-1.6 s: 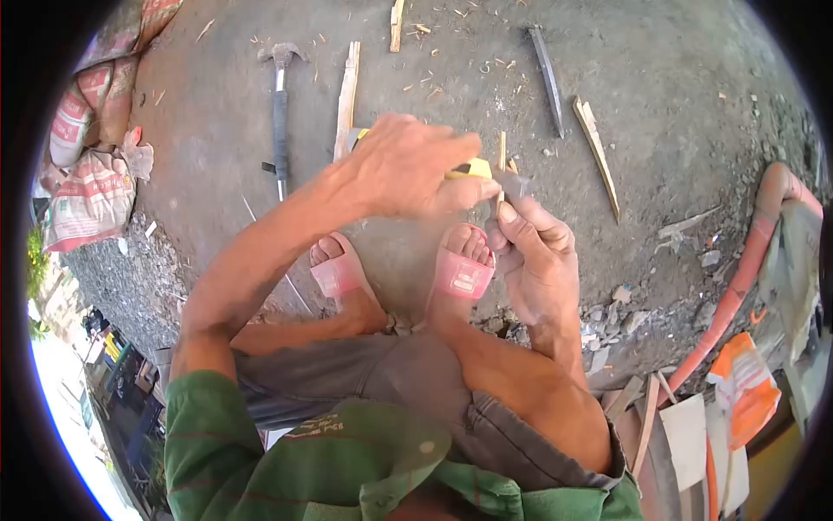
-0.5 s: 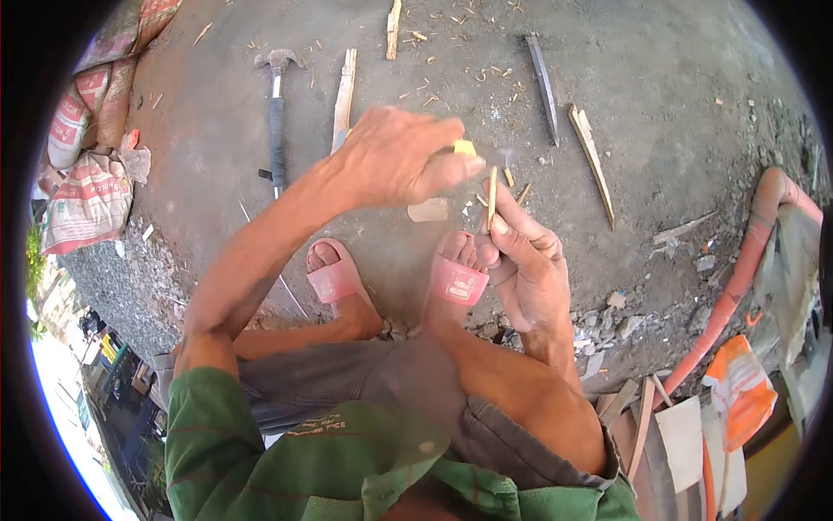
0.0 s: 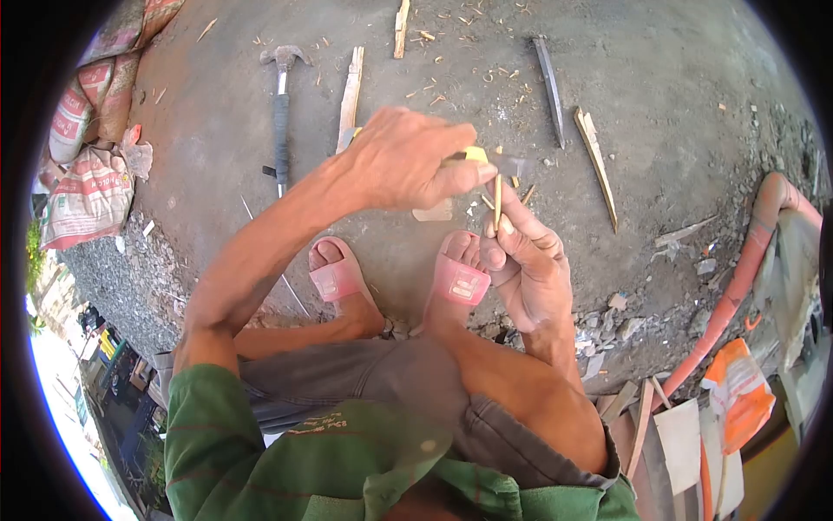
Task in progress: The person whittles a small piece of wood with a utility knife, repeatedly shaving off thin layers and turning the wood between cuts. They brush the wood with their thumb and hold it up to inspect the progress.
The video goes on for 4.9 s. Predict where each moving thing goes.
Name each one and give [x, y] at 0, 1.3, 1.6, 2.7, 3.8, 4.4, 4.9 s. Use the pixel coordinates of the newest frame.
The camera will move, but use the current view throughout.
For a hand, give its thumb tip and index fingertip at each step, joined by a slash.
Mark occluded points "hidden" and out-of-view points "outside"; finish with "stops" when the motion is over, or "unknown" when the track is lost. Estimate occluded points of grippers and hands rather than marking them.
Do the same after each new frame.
yellow utility knife: [469, 155] [455, 131] [464, 139] [470, 190] [465, 217] [465, 194] [452, 167]
thin whittled wooden stick: [497, 203] [497, 198] [504, 190] [503, 182] [490, 203] [495, 196] [495, 207]
left hand: [482, 196]/[454, 174] [503, 137]/[491, 168] [505, 163]/[478, 166] [483, 208]/[455, 190] [476, 235]/[441, 216] [476, 218]/[449, 203] [471, 189]/[437, 181]
right hand: [505, 230]/[492, 186] [508, 237]/[486, 194] [509, 227]/[491, 196] [510, 230]/[497, 194] [501, 244]/[490, 188] [503, 242]/[490, 188] [496, 245]/[494, 186]

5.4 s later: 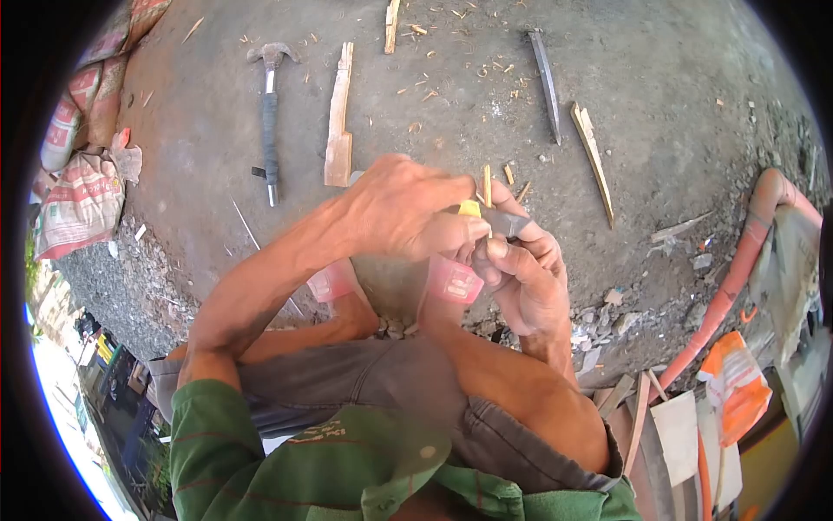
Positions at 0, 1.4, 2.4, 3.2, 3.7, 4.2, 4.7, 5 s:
yellow utility knife: [465, 208] [471, 209] [469, 185] [462, 156] [477, 194] [443, 179] [449, 180] [450, 189]
thin whittled wooden stick: [488, 198] [498, 196] [500, 206] [496, 210] [503, 200] [486, 206] [508, 200] [512, 193]
left hand: [475, 212]/[448, 196] [478, 231]/[444, 208] [480, 202]/[447, 187] [478, 179]/[449, 166] [497, 213]/[468, 197] [483, 198]/[478, 184] [483, 196]/[472, 200] [488, 201]/[471, 210]
right hand: [495, 248]/[488, 190] [500, 247]/[498, 186] [498, 246]/[498, 190] [510, 244]/[487, 193] [521, 244]/[501, 188] [511, 233]/[492, 212] [509, 211]/[511, 189] [515, 198]/[505, 187]

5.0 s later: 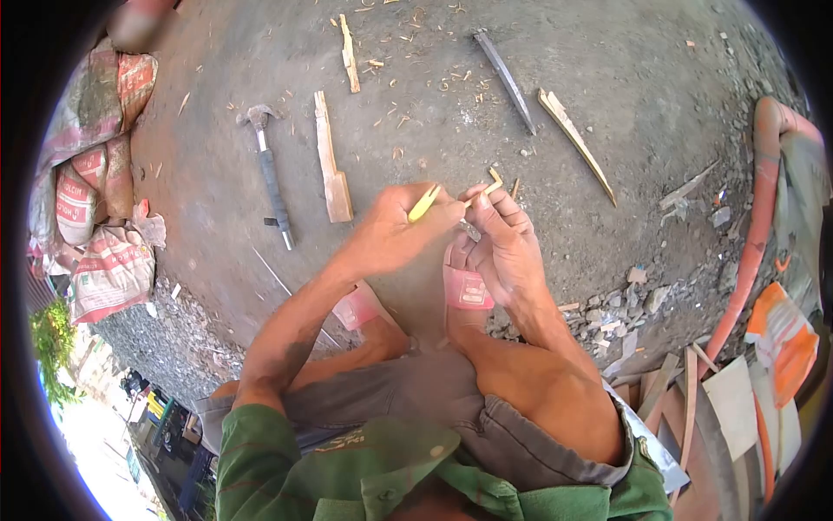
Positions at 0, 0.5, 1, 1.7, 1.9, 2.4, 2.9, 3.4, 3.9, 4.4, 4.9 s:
yellow utility knife: [422, 204] [436, 210] [420, 187] [432, 210] [424, 194] [438, 215] [434, 213] [443, 226] [428, 178] [447, 212] [444, 214]
thin whittled wooden stick: [482, 194] [465, 193] [455, 218] [455, 206] [460, 224] [460, 205] [455, 210] [461, 208] [469, 217] [467, 200] [464, 199]
left hand: [456, 208]/[449, 219] [445, 227]/[422, 211] [432, 200]/[403, 194] [443, 222]/[423, 213] [435, 208]/[416, 200] [455, 230]/[418, 219] [450, 228]/[422, 215] [460, 243]/[439, 231] [445, 196]/[421, 190] [463, 228]/[432, 216] [467, 229]/[434, 217]
right hand: [484, 198]/[474, 191] [471, 223]/[456, 201] [465, 238]/[452, 212] [464, 241]/[451, 210] [464, 242]/[449, 212] [468, 242]/[454, 213] [468, 241]/[455, 211] [473, 241]/[457, 211] [477, 240]/[463, 207] [480, 233]/[462, 201] [479, 233]/[463, 204]

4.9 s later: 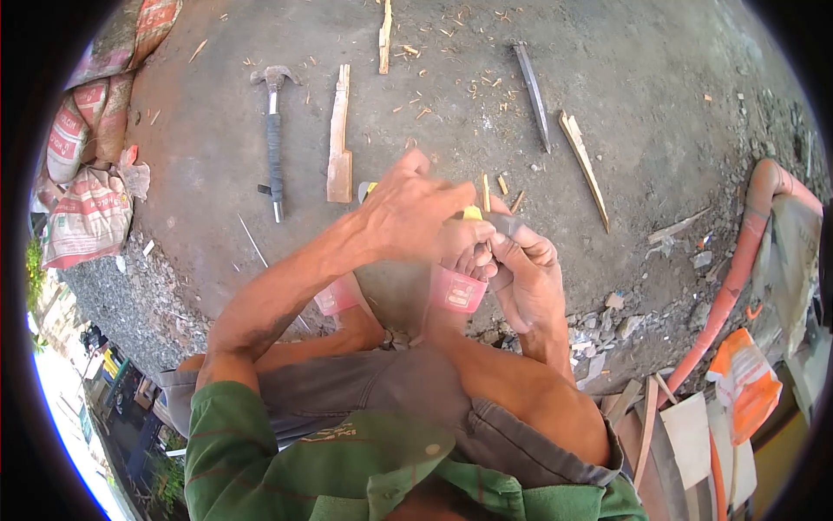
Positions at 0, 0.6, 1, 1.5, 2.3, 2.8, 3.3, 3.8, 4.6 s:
yellow utility knife: [467, 212] [419, 128] [423, 188] [446, 201] [449, 206] [446, 216] [444, 239] [437, 274] [461, 197]
thin whittled wooden stick: [487, 202] [478, 213] [467, 210] [495, 210] [494, 207] [479, 211] hidden hidden [497, 203]
left hand: [488, 231]/[455, 214] [442, 148]/[435, 156] [459, 204]/[455, 193] [472, 207]/[464, 194] [457, 219]/[469, 193] [451, 225]/[459, 208] [447, 247]/[446, 236] [450, 280]/[440, 277] [477, 199]/[465, 186]
right hand: [497, 237]/[484, 206] [492, 237]/[476, 208] [486, 229]/[480, 215] [490, 222]/[506, 193] [492, 218]/[501, 202] [487, 228]/[484, 219] [471, 255]/[474, 254] [461, 285]/[456, 275] [498, 216]/[500, 210]

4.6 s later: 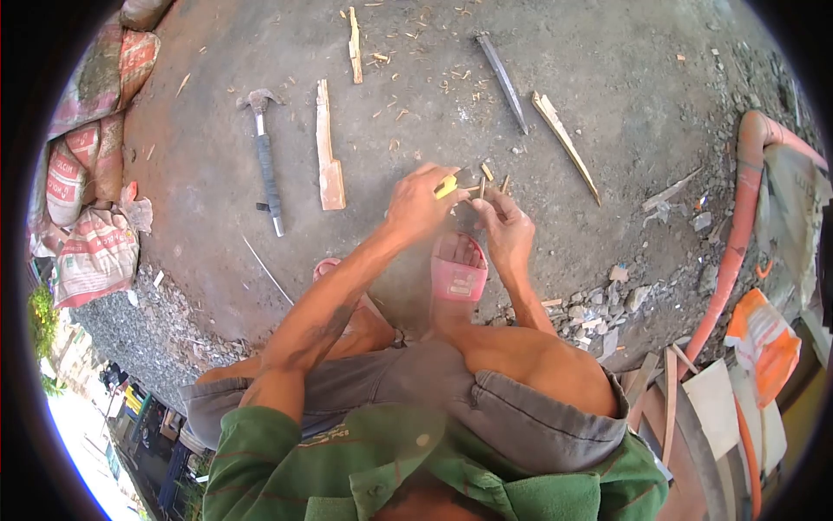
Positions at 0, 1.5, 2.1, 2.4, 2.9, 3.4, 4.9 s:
yellow utility knife: [445, 188] [435, 207] [437, 208] [432, 211] [431, 202] [437, 207] [434, 219]
short thick piece of wood: [487, 171] [458, 183] [455, 188] [451, 193] [460, 186] [457, 191] [452, 203]
left hand: [460, 187]/[449, 177] [452, 218]/[425, 203] [446, 220]/[422, 211] [443, 223]/[421, 210] [443, 213]/[418, 206] [440, 218]/[424, 212] [441, 229]/[430, 216]
right hand: [484, 201]/[487, 195] [473, 199]/[462, 182] [470, 204]/[457, 187] [467, 211]/[456, 196] [472, 204]/[462, 192] [472, 207]/[459, 192] [464, 223]/[451, 200]

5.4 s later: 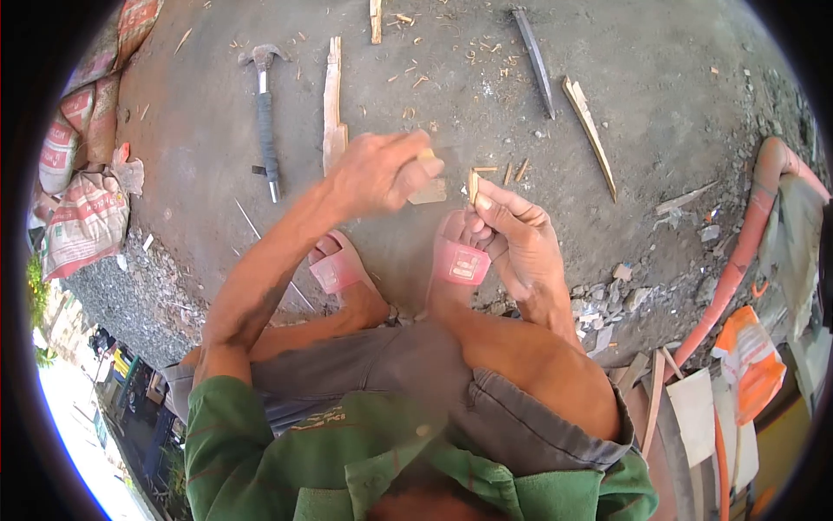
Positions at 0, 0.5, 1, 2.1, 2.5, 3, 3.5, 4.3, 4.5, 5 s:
yellow utility knife: [424, 155] [423, 128] [435, 149] [451, 176] [456, 185] [425, 133] [431, 163] [459, 183] stops
short thick piece of wood: [472, 188] [463, 199] [465, 191] [473, 177] [474, 173] [472, 182] [485, 157] [481, 172] stops
left hand: [437, 170]/[418, 161] [436, 143]/[414, 141] [472, 164]/[465, 174] [457, 176]/[438, 164] [469, 201]/[448, 184] [454, 152]/[440, 149] [476, 161]/[471, 166] [470, 198]/[441, 183] [471, 194]/[445, 177] [470, 199]/[446, 185]
right hand: [485, 203]/[473, 183] [479, 206]/[468, 187] [478, 193]/[466, 182] [483, 206]/[470, 183] [483, 198]/[473, 172] [487, 186]/[476, 179] [490, 176]/[479, 163] [490, 195]/[486, 183] stops

